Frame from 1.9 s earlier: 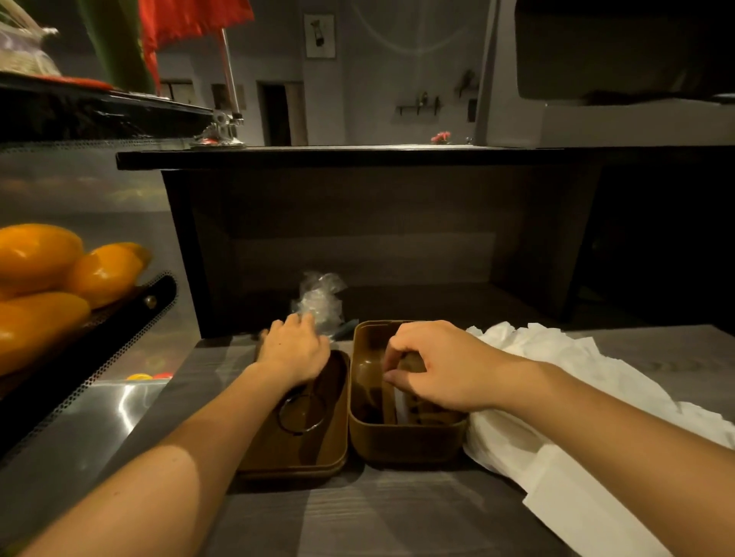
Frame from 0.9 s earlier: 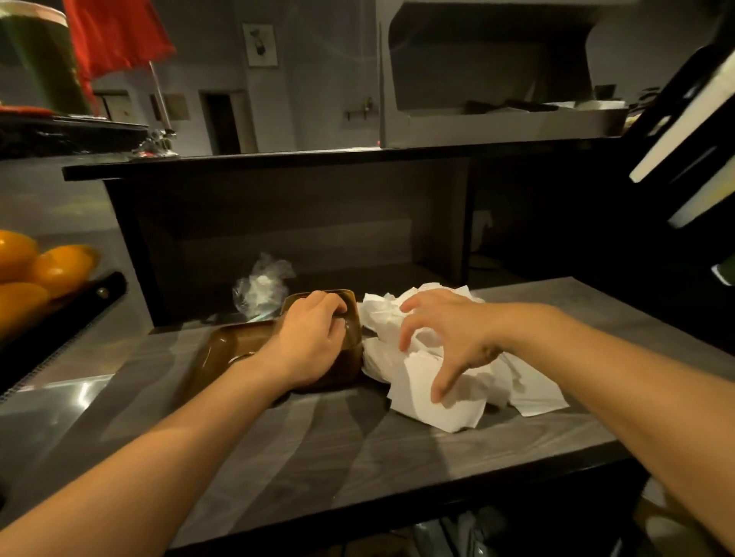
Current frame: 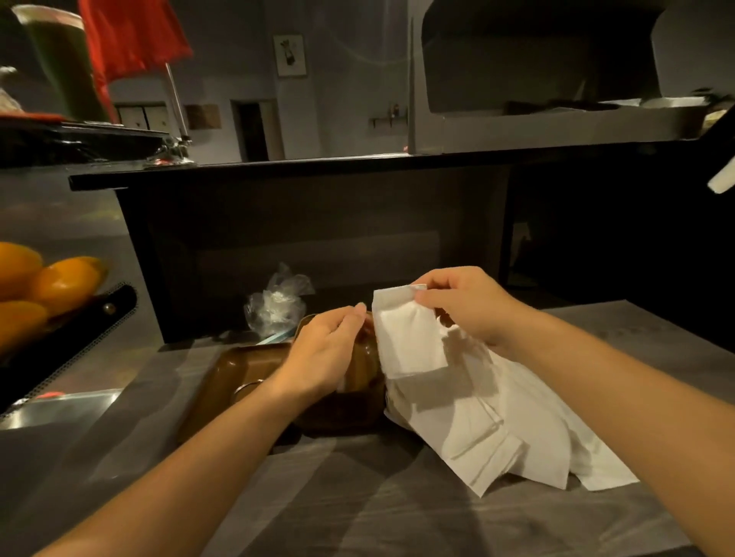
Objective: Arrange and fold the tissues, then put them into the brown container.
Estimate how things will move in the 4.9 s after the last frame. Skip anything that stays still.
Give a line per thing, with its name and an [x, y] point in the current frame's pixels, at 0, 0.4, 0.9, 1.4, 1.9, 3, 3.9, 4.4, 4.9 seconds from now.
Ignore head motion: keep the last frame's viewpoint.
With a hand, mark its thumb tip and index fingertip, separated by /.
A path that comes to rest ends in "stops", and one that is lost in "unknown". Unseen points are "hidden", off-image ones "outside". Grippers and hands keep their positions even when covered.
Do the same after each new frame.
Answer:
white tissue stack: [409, 331] [355, 334] [355, 339] [352, 332] [346, 338] [388, 386] [356, 387] [350, 428] [338, 476]
left hand: [364, 297]/[380, 312] [372, 310]/[358, 297] [345, 317]/[358, 316] [340, 316]/[337, 305] [336, 321]/[332, 312] [373, 329]/[384, 335] [381, 371]/[382, 343] [345, 435]/[349, 411] [354, 498]/[317, 432]
right hand: [411, 292]/[402, 297] [408, 379]/[406, 355] [410, 386]/[409, 374] [447, 441]/[427, 407] [440, 400]/[426, 405] [398, 367]/[384, 349] [361, 345]/[363, 318] [369, 426]/[365, 412] [354, 496]/[348, 447]

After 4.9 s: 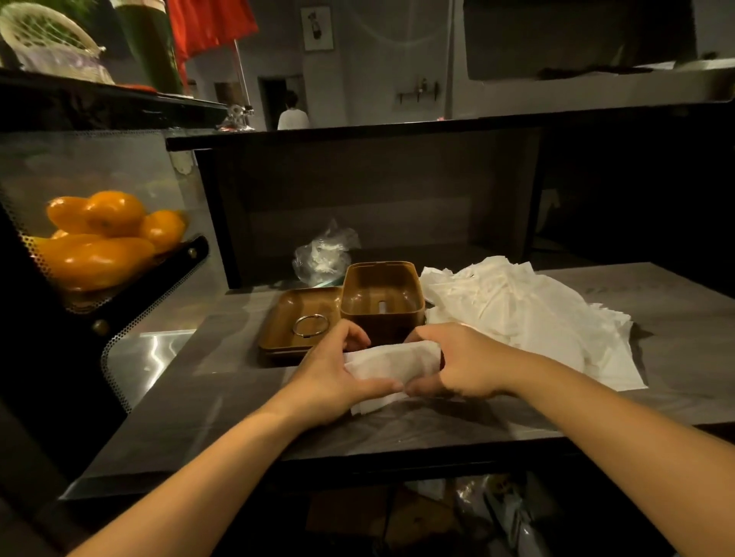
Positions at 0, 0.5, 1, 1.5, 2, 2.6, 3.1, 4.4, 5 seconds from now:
brown rectangular container: [382, 299] [382, 299] [382, 299] [382, 299] [379, 291] [370, 288] [368, 279] stops
white tissue stack: [390, 370] [398, 360] [408, 353] [396, 353] [345, 353] [323, 351] [362, 320] [377, 317] [361, 308]
left hand: [404, 383]/[374, 339] [392, 360]/[396, 358] [393, 352]/[400, 351] [378, 357]/[377, 356] [325, 344]/[318, 353] [302, 343]/[294, 352] [344, 319]/[341, 319] [388, 315]/[398, 310] [371, 295]/[382, 295]
right hand: [402, 386]/[397, 353] [421, 374]/[405, 346] [431, 348]/[418, 318] [439, 322]/[427, 287] [395, 321]/[387, 303] [367, 295]/[372, 288] [363, 294]/[365, 277] [391, 289]/[387, 283] [431, 319]/[427, 311]

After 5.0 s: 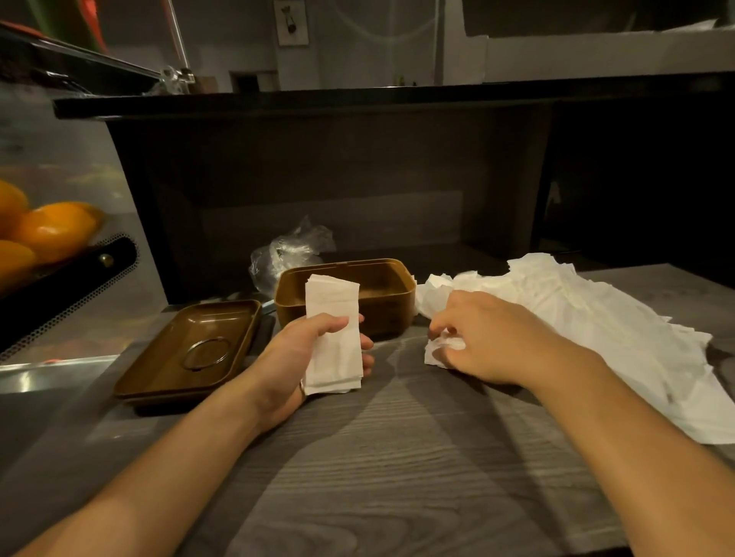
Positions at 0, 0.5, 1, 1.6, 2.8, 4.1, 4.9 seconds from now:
white tissue stack: [333, 334] [332, 335] [335, 335] [331, 334] [348, 332] [348, 325] [339, 340]
left hand: [346, 316]/[362, 315] [351, 318]/[359, 312] [350, 320]/[355, 311] [346, 322]/[355, 315] [362, 325]/[343, 295] [331, 319]/[336, 309] [313, 289]/[332, 286]
right hand: [427, 345]/[422, 333] [416, 311]/[415, 313] [405, 295]/[401, 293] [406, 367]/[430, 329] [363, 278]/[367, 271] [376, 288]/[371, 276] [354, 320]/[345, 311]

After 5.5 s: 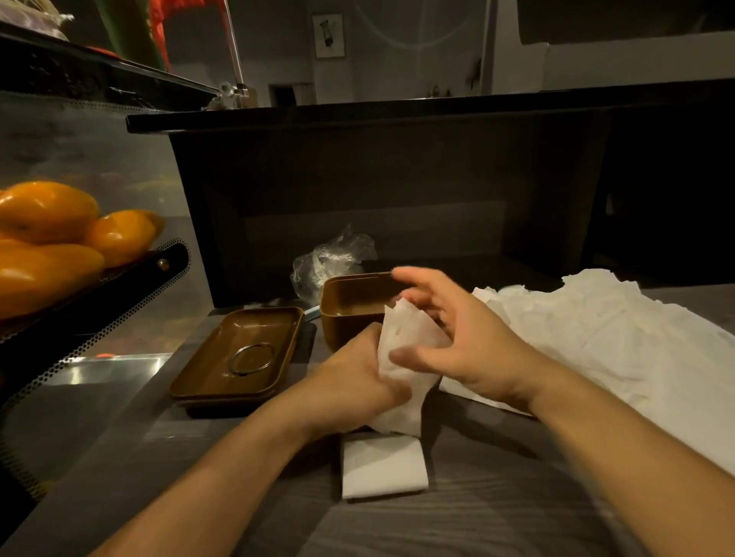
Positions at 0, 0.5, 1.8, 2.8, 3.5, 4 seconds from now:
white tissue stack: [407, 365] [392, 369] [408, 338] [351, 301] [358, 299] [352, 302]
left hand: [418, 381]/[414, 321] [372, 336]/[375, 328] [429, 355]/[411, 319] [331, 296]/[339, 290] [358, 287]/[376, 288] [437, 372]/[446, 379]
right hand: [384, 351]/[388, 275] [390, 395]/[389, 330] [405, 320]/[407, 306] [355, 320]/[374, 305] [382, 279]/[366, 283] [499, 376]/[492, 344]

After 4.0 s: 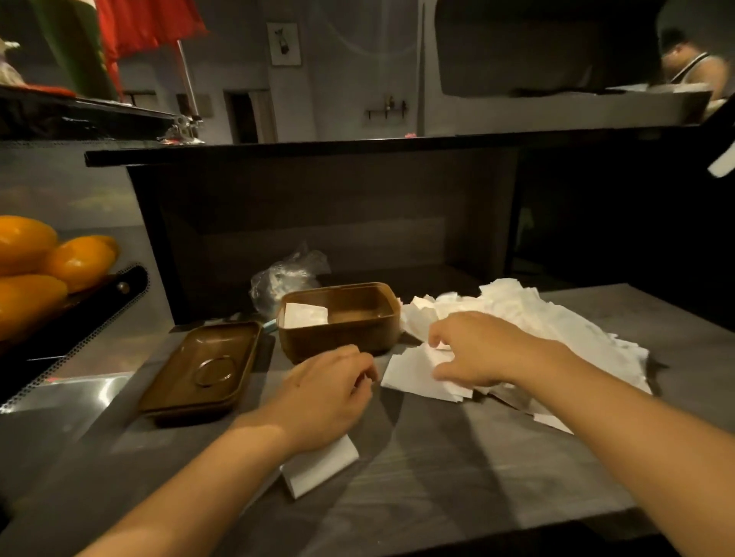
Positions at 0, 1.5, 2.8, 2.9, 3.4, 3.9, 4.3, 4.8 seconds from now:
white tissue stack: [423, 372] [381, 371] [378, 351] [372, 343] [375, 359] [371, 374] stops
left hand: [377, 371]/[385, 376] [337, 332]/[340, 306] [352, 324]/[374, 333] [335, 319]/[351, 325] [357, 328]/[366, 327] [351, 334]/[375, 339] [357, 338]/[383, 341] [360, 330]/[382, 335]
right hand: [430, 371]/[426, 345] [352, 356]/[351, 328] [378, 316]/[384, 305] [386, 312]/[386, 300] [372, 328]/[376, 323] [364, 341]/[370, 333] [367, 333]/[375, 321] [371, 325]/[378, 323]

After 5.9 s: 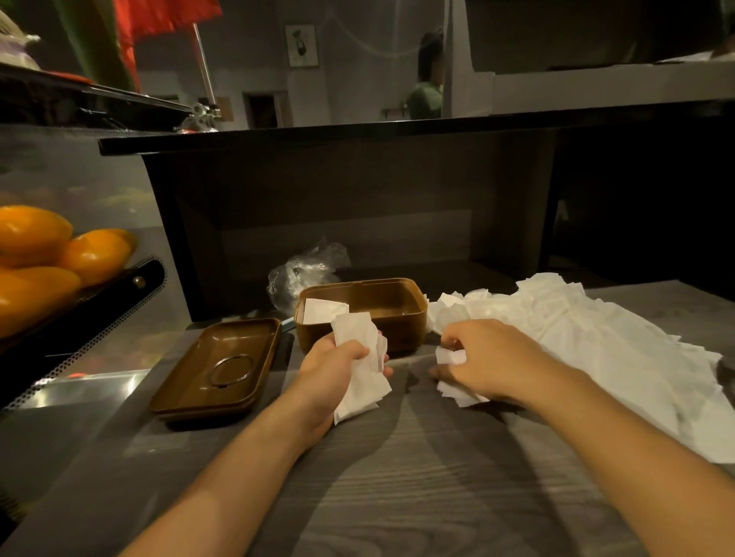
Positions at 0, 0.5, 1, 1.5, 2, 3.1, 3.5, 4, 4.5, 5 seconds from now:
white tissue stack: [359, 365] [366, 367] [365, 369] [364, 369] [362, 370] [371, 355] [379, 363] [389, 373] [392, 372] [386, 369]
thin flat bunch of white tissues: hidden [459, 385] [472, 372] [454, 442] stops
left hand: [366, 345]/[358, 327] [373, 348]/[361, 326] [374, 349]/[362, 329] [374, 349]/[360, 328] [373, 352]/[360, 329] [388, 343]/[354, 318] [370, 324]/[365, 319] [379, 328]/[378, 327] [377, 331]/[376, 322] [352, 304]/[398, 317]
right hand: [425, 361]/[437, 352] [453, 411]/[445, 372] [443, 355]/[433, 355] [472, 377]/[473, 367] [472, 376]/[470, 374] [387, 294]/[383, 294] [403, 314]/[402, 306] [398, 328]/[397, 326] [402, 322]/[400, 310] [378, 312]/[376, 304]

